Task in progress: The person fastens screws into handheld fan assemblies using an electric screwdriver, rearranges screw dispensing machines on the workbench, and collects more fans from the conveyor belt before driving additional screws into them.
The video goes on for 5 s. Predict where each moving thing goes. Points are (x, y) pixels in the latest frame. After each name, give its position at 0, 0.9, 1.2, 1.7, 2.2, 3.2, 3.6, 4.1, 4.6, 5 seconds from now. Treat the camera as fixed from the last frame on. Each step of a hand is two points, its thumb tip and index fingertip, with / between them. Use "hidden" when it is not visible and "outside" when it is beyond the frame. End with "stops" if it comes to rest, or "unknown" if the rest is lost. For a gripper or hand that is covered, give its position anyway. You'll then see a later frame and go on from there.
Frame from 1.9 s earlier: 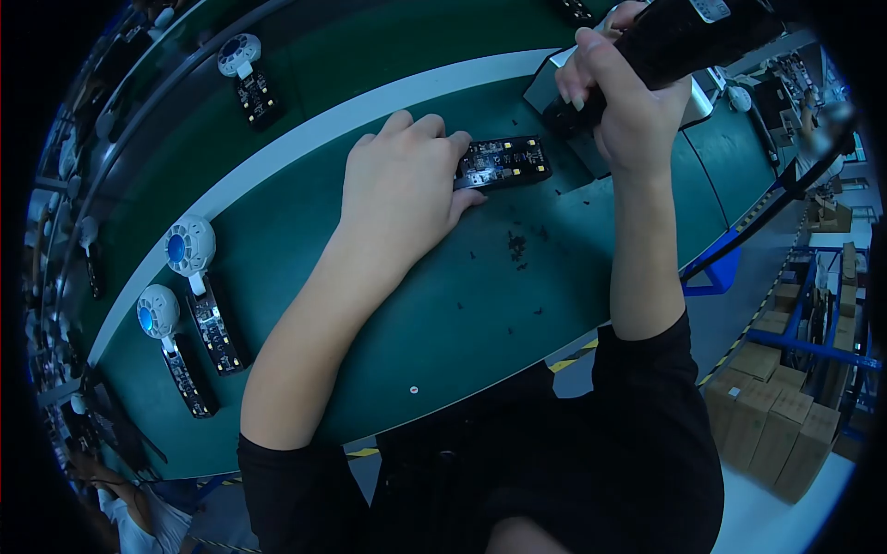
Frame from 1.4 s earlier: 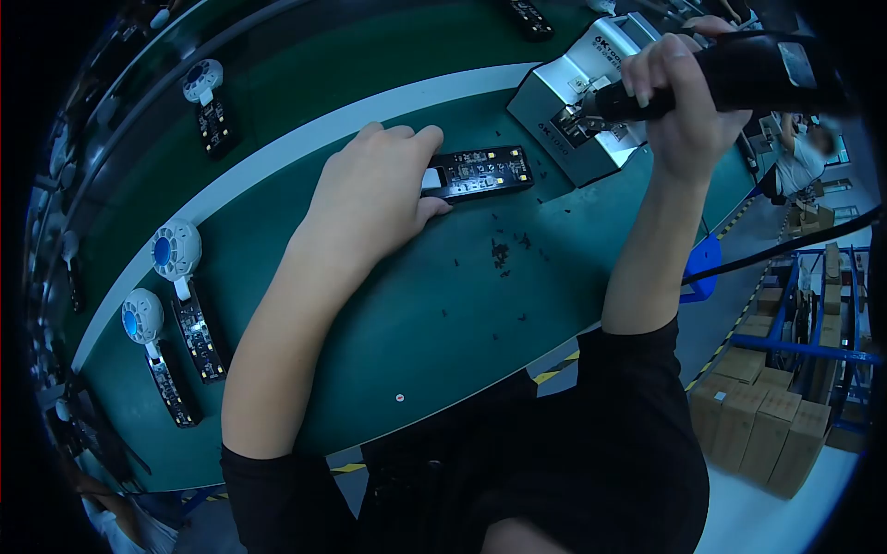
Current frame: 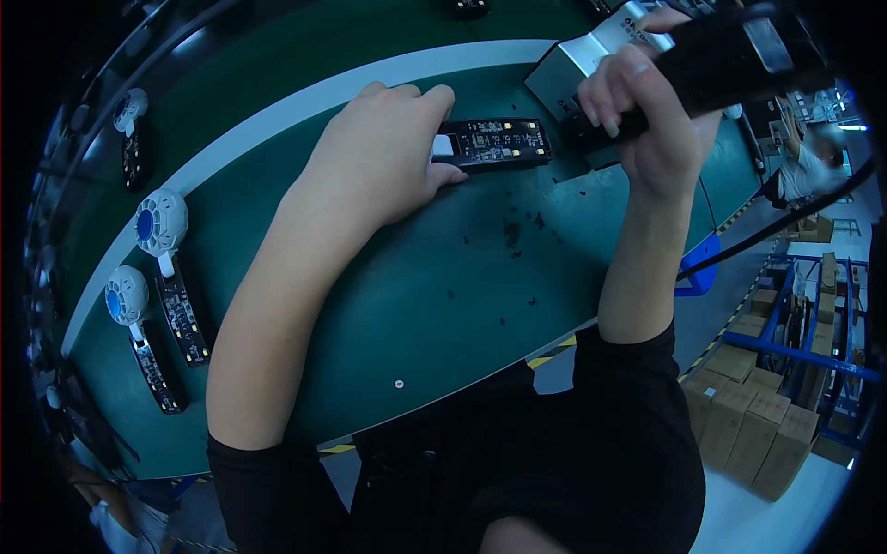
black electric screwdriver: (700, 72) (660, 48) (624, 35) (718, 59) (770, 85) (753, 86) (661, 30) (633, 18) (767, 62) (706, 52)
handheld fan with exposed circuit board: (457, 144) (357, 145) (307, 164) (338, 126) (157, 135) (48, 262) stops
handheld fan with exposed circuit board: (468, 6) (468, 6) (468, 6) (468, 6) (468, 6) (468, 170) (471, 167) (470, 164) (429, 133) (425, 132)
left hand: (447, 167)/(433, 120) (445, 151)/(431, 105) (442, 151)/(429, 104) (391, 133)/(377, 87) (154, 131)/(152, 96) (450, 192)/(438, 141) (456, 192)/(445, 140) (458, 189)/(444, 138) (411, 164)/(407, 114) (414, 160)/(407, 114)
right hand: (652, 68)/(650, 16) (621, 41)/outside (536, 43)/outside (662, 24)/outside (730, 55)/(734, 12) (710, 54)/outside (545, 29)/outside (534, 24)/outside (705, 26)/outside (635, 26)/outside

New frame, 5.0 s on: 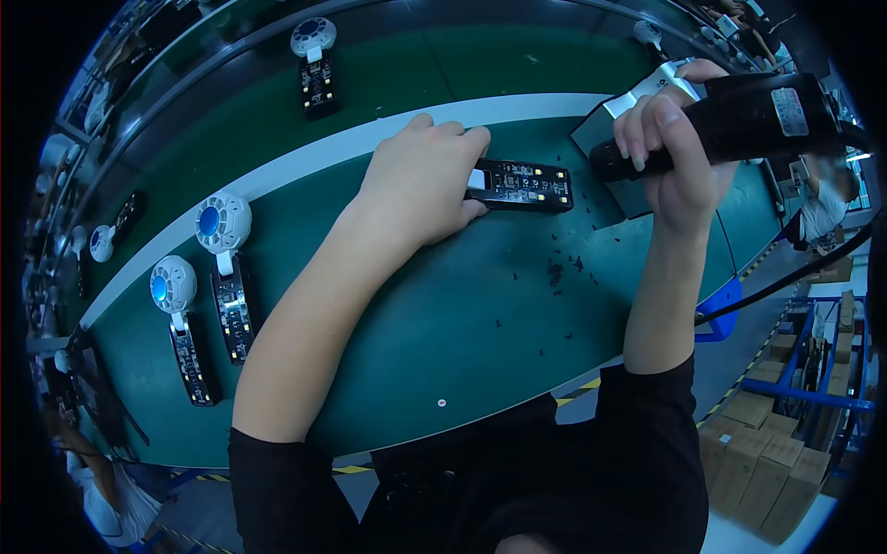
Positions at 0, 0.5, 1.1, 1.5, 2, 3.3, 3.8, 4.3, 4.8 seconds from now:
black electric screwdriver: (721, 125) (767, 130) (706, 113) (687, 97) (785, 152) (717, 156) (701, 149) (779, 165) (757, 143)
right hand: (667, 106)/(680, 56) (724, 105)/(740, 71) (648, 101)/(658, 57) (629, 90)/(638, 64) (749, 115)/(769, 81) (684, 151)/(686, 94) (662, 139)/(677, 100) (745, 139)/(761, 90) (716, 125)/(725, 83)

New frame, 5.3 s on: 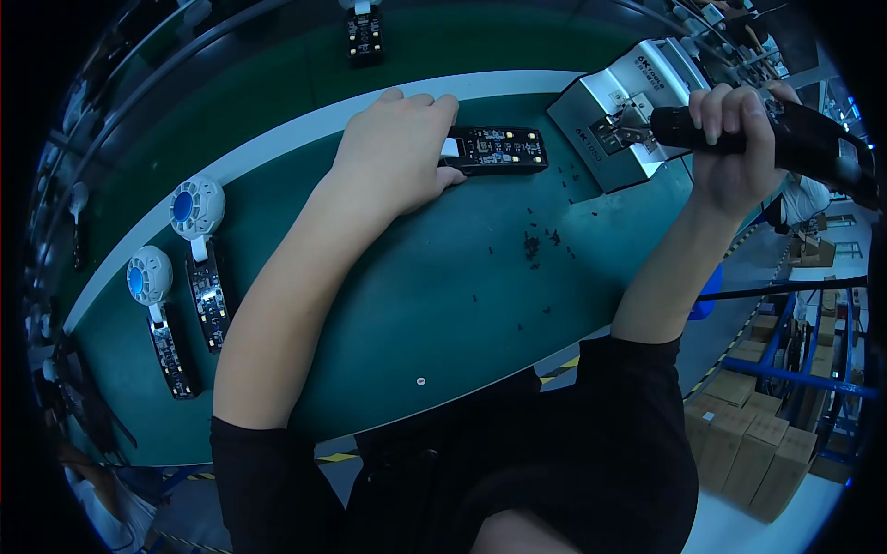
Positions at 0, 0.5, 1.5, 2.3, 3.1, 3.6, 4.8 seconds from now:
black electric screwdriver: (776, 136) (719, 119) (593, 61) (757, 102) (749, 122) (650, 58) (714, 87)
handheld fan with exposed circuit board: (463, 148) (465, 149) (472, 151) (314, 88) (260, 103) stops
handheld fan with exposed circuit board: (201, 262) (201, 262) (201, 262) (201, 262) (461, 149) (515, 139) (535, 122)
left hand: (447, 172)/(436, 126) (447, 169)/(437, 126) (449, 171)/(440, 122) (287, 100)/(269, 55) (437, 135)/(394, 121) (490, 126)/(463, 123) (519, 105)/(499, 102)
right hand: (751, 114)/(763, 73) (693, 96)/(693, 38) (516, 75)/(526, 36) (705, 82)/(725, 57) (764, 125)/(774, 70) (593, 35)/(618, 10) (677, 64)/(697, 55)

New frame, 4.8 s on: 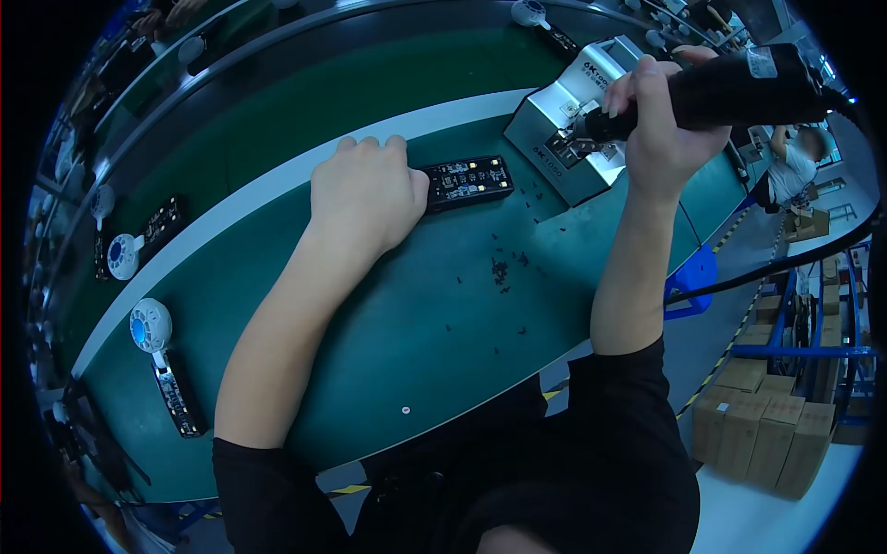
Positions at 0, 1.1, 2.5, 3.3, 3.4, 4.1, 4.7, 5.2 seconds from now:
black electric screwdriver: (707, 94) (535, 54) (550, 78) (534, 87) (486, 80) (435, 88) (444, 43) (430, 243)
handheld fan with exposed circuit board: (434, 187) (427, 172) (423, 162) (397, 175) (387, 181) (371, 191) (274, 213) (100, 258)
left hand: (404, 172)/(383, 170) (404, 160)/(380, 159) (395, 150)/(375, 150) (368, 164)/(347, 164) (361, 169)/(340, 168) (344, 179)/(323, 174) (244, 201)/(231, 199) (88, 221)/(86, 213)
right hand: (636, 59)/(671, 37) (477, 62)/(496, 44) (490, 81)/(513, 53) (461, 79)/(497, 27) (405, 97)/(434, 32) (340, 118)/(356, 52) (286, 91)/(334, 39) (390, 289)/(432, 192)

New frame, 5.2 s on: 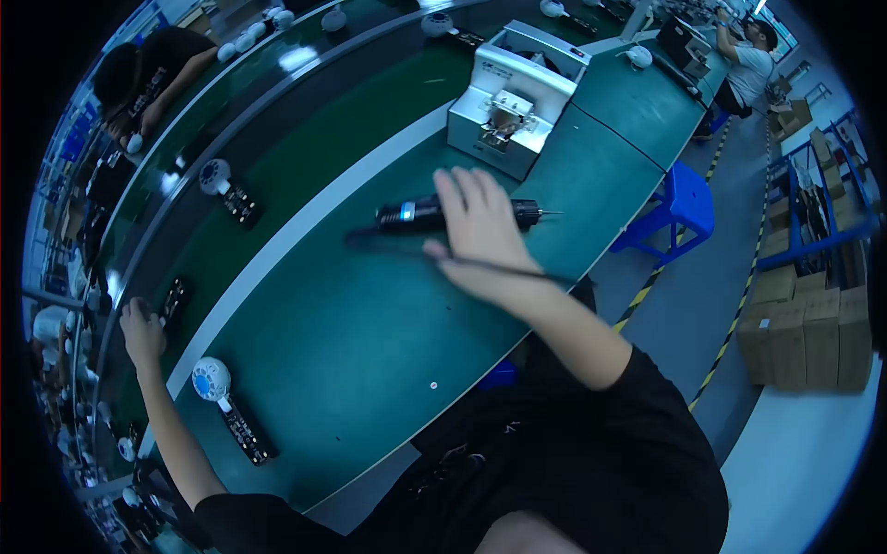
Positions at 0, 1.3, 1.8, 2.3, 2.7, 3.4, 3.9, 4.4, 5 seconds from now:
black electric screwdriver: (450, 213) (559, 235) stops
silver screw dispensing machine: (516, 100) (452, 145) (492, 119) (563, 112) (639, 82) (693, 93) (694, 113) (700, 164) (705, 154)
left hand: (149, 285)/(144, 280) (569, 96)/(512, 13) (604, 60)/outside (672, 63)/outside (751, 75)/(744, 26) (778, 100)/(776, 65) (775, 104)/(763, 58) (766, 135)/(739, 81) (771, 126)/(748, 72)
right hand: (433, 249)/(442, 177) (580, 247)/(584, 283) (703, 164)/(703, 169) (700, 168)/(696, 166) (755, 167)/(752, 169) (778, 170)/(776, 171) (721, 39)/(726, 36) (693, 36)/(696, 29) (691, 32)/(694, 25)

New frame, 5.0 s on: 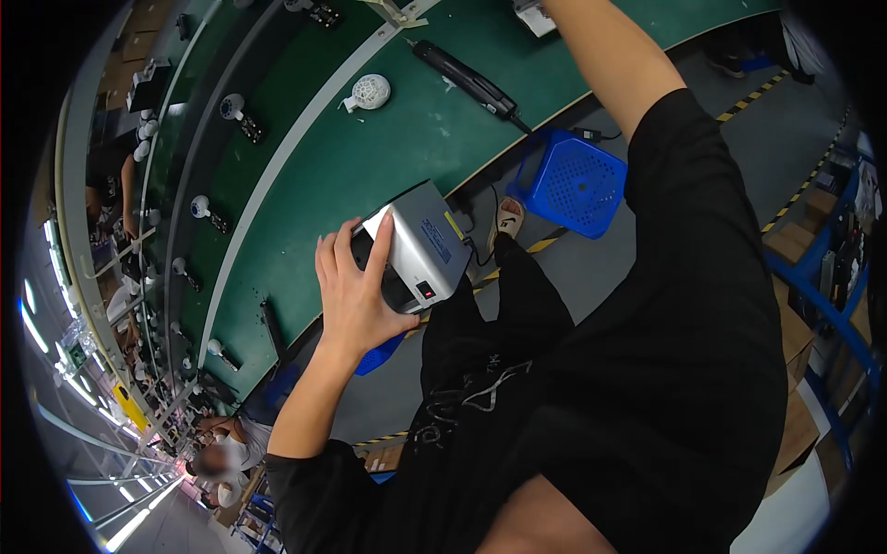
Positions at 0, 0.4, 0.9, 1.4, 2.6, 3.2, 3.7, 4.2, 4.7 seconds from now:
silver screw dispensing machine: (413, 252) (411, 246) (407, 242) (410, 214) (392, 233) (385, 295) (362, 370) (377, 354) (502, 100)
silver screw dispensing machine: (535, 14) (512, 1) outside outside outside (444, 96) (266, 260) (263, 290) hidden
black electric screwdriver: (464, 79) (464, 79) (474, 80) (684, 68) (604, 21) (604, 21) (604, 21) (604, 21) hidden
left hand: (406, 311)/(390, 216) (405, 306)/(387, 209) (402, 301)/(387, 202) (405, 279)/(381, 180) (400, 288)/(367, 209) (412, 322)/(378, 255) (386, 397)/(359, 352) (396, 383)/(380, 329) (499, 130)/(490, 73)
right hand: outside outside (517, 126)/(530, 116) (743, 69)/(741, 76) outside (447, 103)/(406, 26) (272, 279)/(239, 237) (267, 266)/(259, 213) (718, 252)/(717, 251)

